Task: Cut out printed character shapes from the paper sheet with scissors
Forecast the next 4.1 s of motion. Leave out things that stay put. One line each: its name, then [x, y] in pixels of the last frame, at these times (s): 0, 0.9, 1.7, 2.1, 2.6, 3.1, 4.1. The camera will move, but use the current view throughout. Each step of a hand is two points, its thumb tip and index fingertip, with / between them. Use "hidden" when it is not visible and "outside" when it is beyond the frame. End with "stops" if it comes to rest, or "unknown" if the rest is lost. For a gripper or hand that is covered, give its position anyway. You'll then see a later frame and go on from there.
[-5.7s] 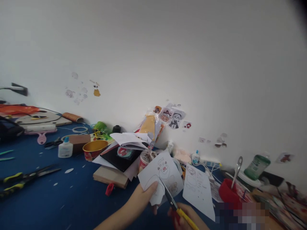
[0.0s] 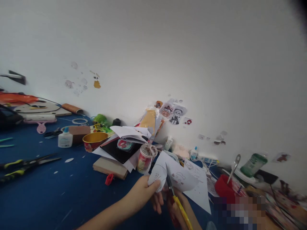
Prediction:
paper sheet with printed characters: [168, 174] [165, 173] [164, 174] [164, 174] [161, 175] stops
left hand: [164, 180]/[163, 190] [163, 178]/[160, 189] [162, 178]/[157, 187] [162, 180]/[157, 188] [160, 181]/[156, 188] [160, 181]/[156, 187] [159, 176]/[155, 185]

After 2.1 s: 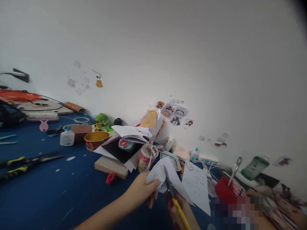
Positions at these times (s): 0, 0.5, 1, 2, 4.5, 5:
right hand: [169, 205]/[164, 191] [169, 209]/[161, 192] [172, 208]/[162, 193] [171, 209]/[163, 197] unknown

